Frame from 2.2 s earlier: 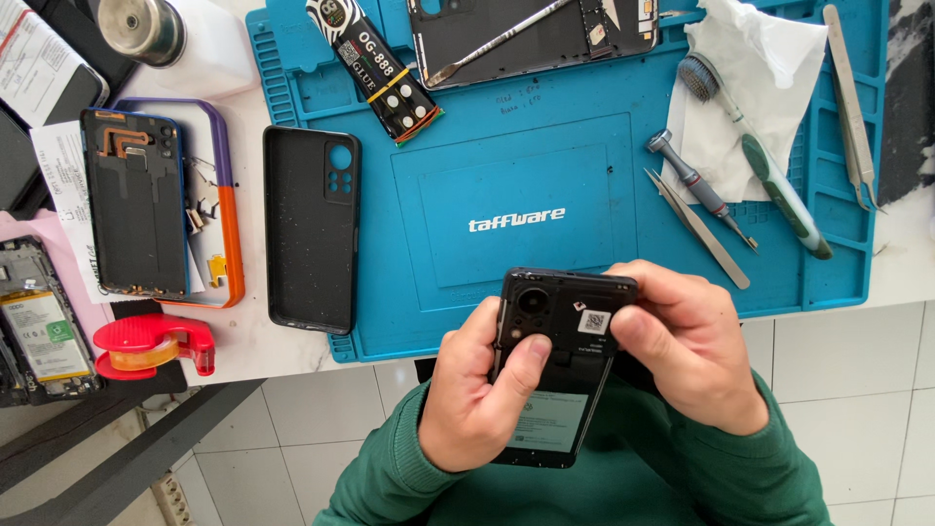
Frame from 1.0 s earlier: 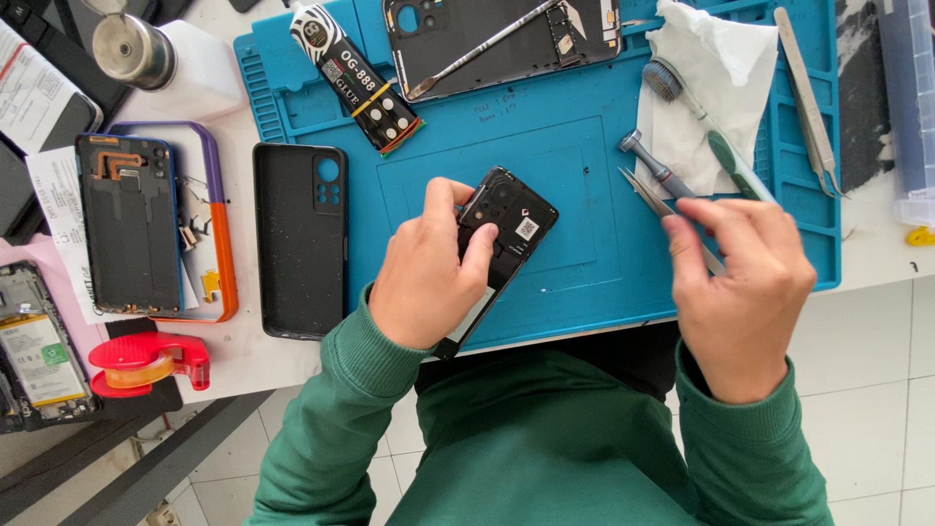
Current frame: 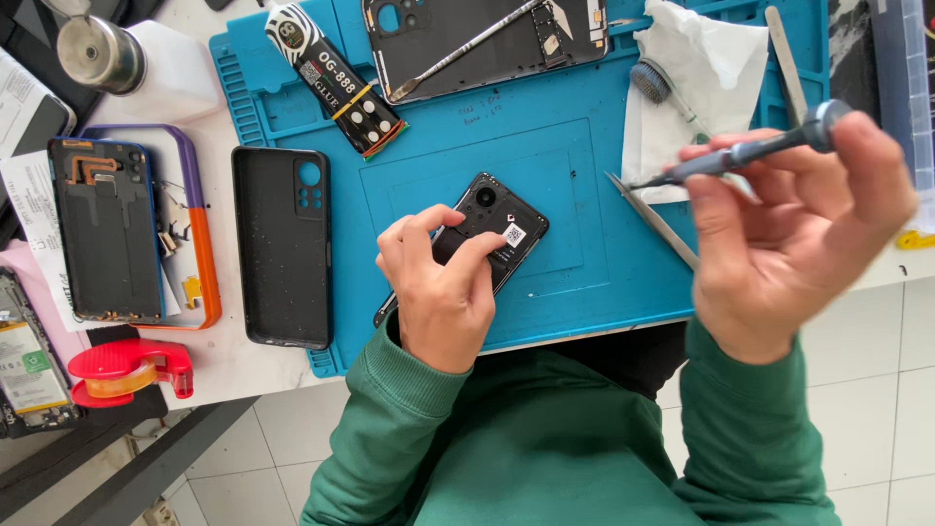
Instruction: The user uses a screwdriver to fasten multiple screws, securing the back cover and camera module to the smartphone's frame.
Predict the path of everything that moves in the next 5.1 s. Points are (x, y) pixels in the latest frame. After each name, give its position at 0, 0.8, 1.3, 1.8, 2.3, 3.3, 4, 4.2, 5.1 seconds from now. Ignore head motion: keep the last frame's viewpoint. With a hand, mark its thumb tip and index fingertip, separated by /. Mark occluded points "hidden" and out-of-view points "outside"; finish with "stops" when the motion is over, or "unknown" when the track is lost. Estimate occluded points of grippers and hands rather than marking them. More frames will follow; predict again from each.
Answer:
blue-grey precision screwdriver: (738, 153) (648, 175) (611, 191) (611, 192) (600, 224) (583, 245) (559, 269) (564, 266) (554, 276)
left hand: (469, 250)/(500, 240) (517, 251)/(508, 231) (508, 249)/(499, 248) (506, 247)/(501, 251) (497, 243)/(496, 242) (501, 246)/(504, 249) stops
right hand: (697, 166)/(846, 135) (631, 193)/(743, 136) (603, 211)/(701, 141) (603, 211)/(701, 149) (579, 238)/(684, 224) (568, 267)/(643, 242) (543, 287)/(599, 284) (550, 281)/(614, 280) (586, 299)/(589, 295)

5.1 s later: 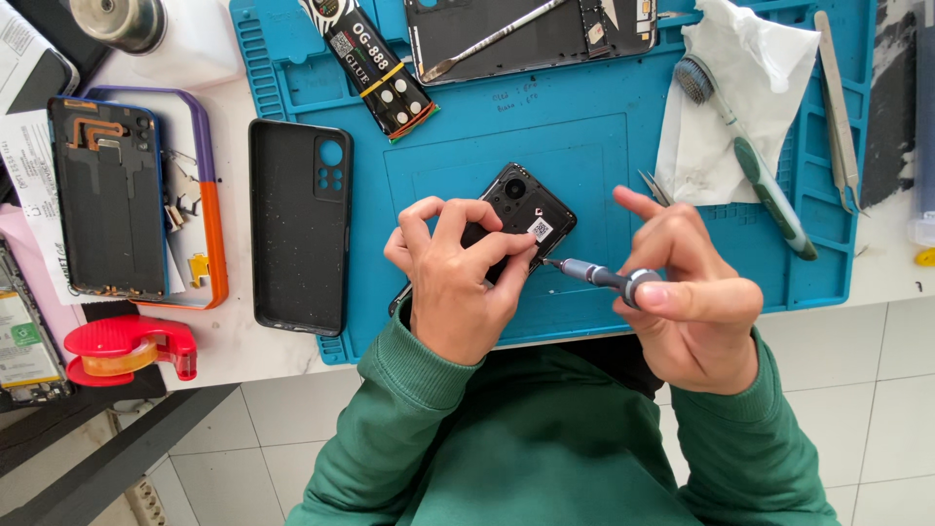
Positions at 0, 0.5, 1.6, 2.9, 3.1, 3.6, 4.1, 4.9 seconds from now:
blue-grey precision screwdriver: (599, 275) (588, 301) (579, 294) (618, 228) (613, 231) (581, 236) (563, 227) (540, 248)
left hand: (528, 241)/(528, 245) (529, 242)/(526, 247) (528, 241)/(528, 245) (520, 252)/(507, 249) (522, 254)/(506, 250) (510, 244)/(502, 245) (457, 254)/(495, 235) (461, 247)/(495, 238)
right hand: (624, 299)/(635, 296) (615, 306)/(611, 334) (572, 300)/(584, 322) (579, 247)/(692, 224) (574, 248)/(686, 226) (559, 258)/(638, 236) (557, 243)/(606, 227) (565, 257)/(574, 271)

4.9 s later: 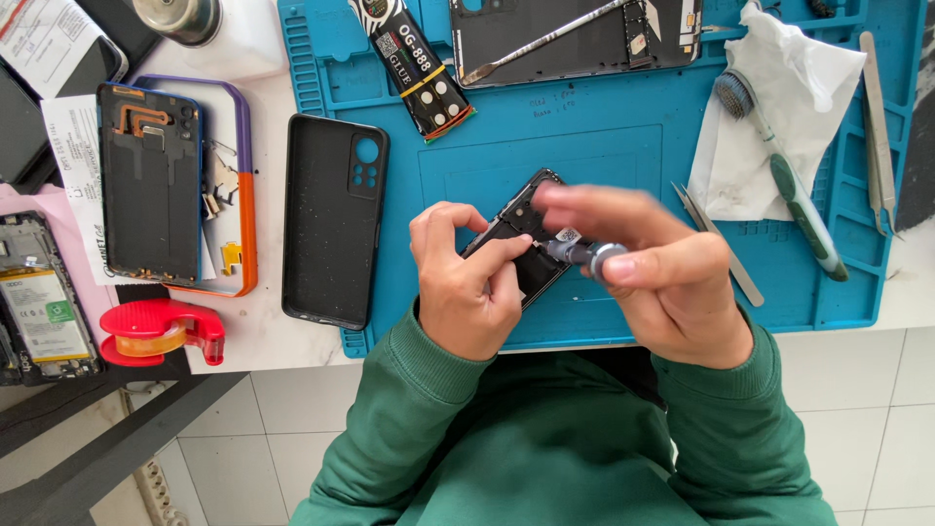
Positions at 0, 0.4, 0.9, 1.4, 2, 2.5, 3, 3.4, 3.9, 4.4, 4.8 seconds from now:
blue-grey precision screwdriver: (579, 254) (565, 262) (569, 263) (571, 275) (568, 282) (574, 252) (571, 278) (657, 206) (595, 216) (598, 217) (605, 221)
left hand: (491, 249)/(525, 241) (489, 256)/(524, 237) (493, 247)/(523, 231) (521, 264)/(522, 234) (533, 258)/(515, 244) (546, 251)/(492, 197) (533, 255)/(500, 218) (547, 253)/(506, 216) (544, 250)/(505, 213) (540, 260)/(506, 222) (569, 287)/(506, 221)
right hand: (601, 264)/(615, 279) (588, 277)/(580, 294) (596, 257)/(580, 272) (560, 290)/(578, 289) (587, 280)/(566, 297) (596, 267)/(599, 276) (566, 277)/(571, 298) (651, 213)/(714, 136) (559, 205)/(527, 196) (560, 202)/(531, 192) (581, 219)/(559, 196)

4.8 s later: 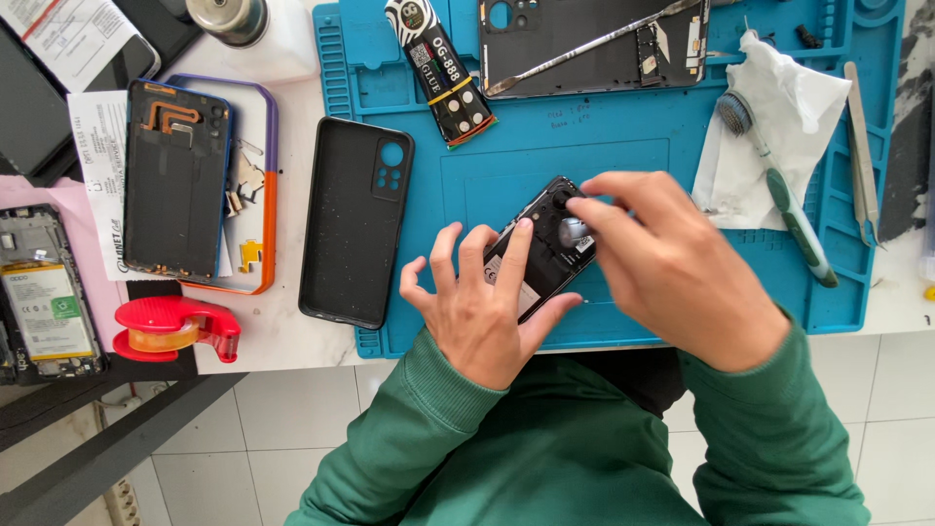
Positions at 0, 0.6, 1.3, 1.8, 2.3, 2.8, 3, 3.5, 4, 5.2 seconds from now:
black smartphone with open back: (529, 256) (531, 263) (552, 231) (553, 230) stops
blue-grey precision screwdriver: (621, 226) (871, 116) (745, 32) (725, 75) (669, 117) (672, 119) (674, 119) (673, 121) (674, 124) (679, 127)
left hand: (581, 291)/(524, 227) (552, 298)/(530, 227) (564, 281)/(575, 193) (593, 282)/(577, 202) (572, 214)/(559, 188) (567, 209)/(562, 202) stops
right hand: (598, 225)/(578, 203) (851, 114)/(879, 94) (734, 20)/(742, 20) (743, 67)/(744, 47) (694, 108)/(685, 90) (694, 116)/(683, 98) (694, 116)/(687, 95) (691, 119)/(687, 101) (689, 123)/(686, 104) (699, 125)/(698, 105)

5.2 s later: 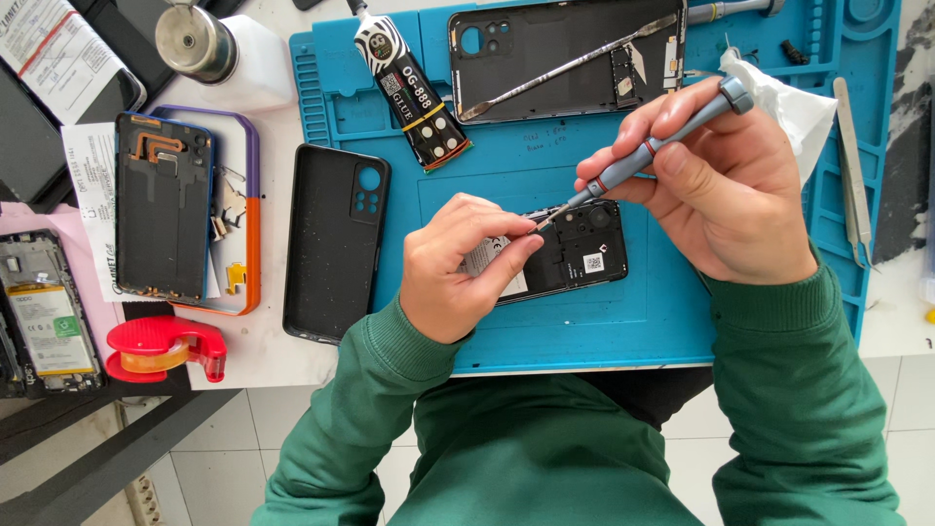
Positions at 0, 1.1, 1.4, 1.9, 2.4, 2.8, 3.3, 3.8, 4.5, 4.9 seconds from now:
blue-grey precision screwdriver: (644, 155) (619, 179) (642, 170) (619, 174) (590, 208) (593, 226) (594, 210) (599, 208) (588, 215) (593, 213)
left hand: (537, 238)/(528, 228) (535, 221)/(530, 221) (574, 267)/(566, 241) (587, 288)/(570, 231) (586, 284)/(557, 246) (583, 284)/(570, 233) (583, 281)/(578, 230) (581, 277)/(593, 219) (581, 274)/(576, 239) (579, 273)/(571, 239)
right hand: (664, 154)/(663, 134) (589, 211)/(699, 123) (619, 192)/(705, 144) (602, 197)/(666, 152) (560, 248)/(606, 203) (598, 247)/(606, 236) (594, 219)/(605, 211) (585, 225)/(610, 206) (582, 212)/(593, 222) (604, 213)/(588, 223)

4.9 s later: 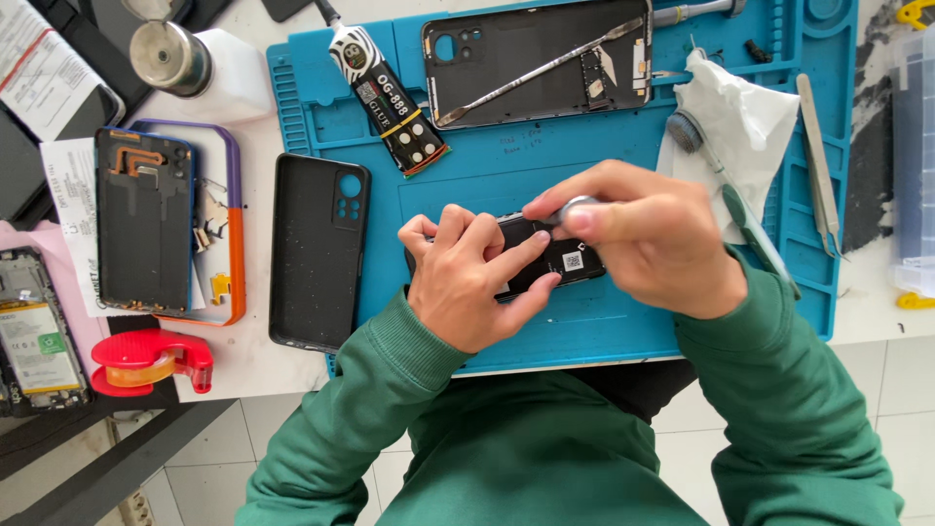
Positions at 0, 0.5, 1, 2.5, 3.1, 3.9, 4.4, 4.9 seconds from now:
blue-grey precision screwdriver: (564, 213) (648, 136) (628, 78) (652, 96) (641, 146) (613, 185) (612, 208) (606, 207)
left hand: (557, 272)/(547, 240) (569, 271)/(556, 227) (493, 141)/(485, 114) (519, 138)/(514, 150) (527, 195)/(539, 182) (531, 207)/(556, 210) stops
right hand: (574, 213)/(559, 223) (632, 152)/(724, 100) (603, 97)/(696, 63) (629, 110)/(757, 56) (622, 167)/(716, 116) (628, 216)/(655, 177) (596, 241)/(639, 219) (622, 213)/(625, 227)

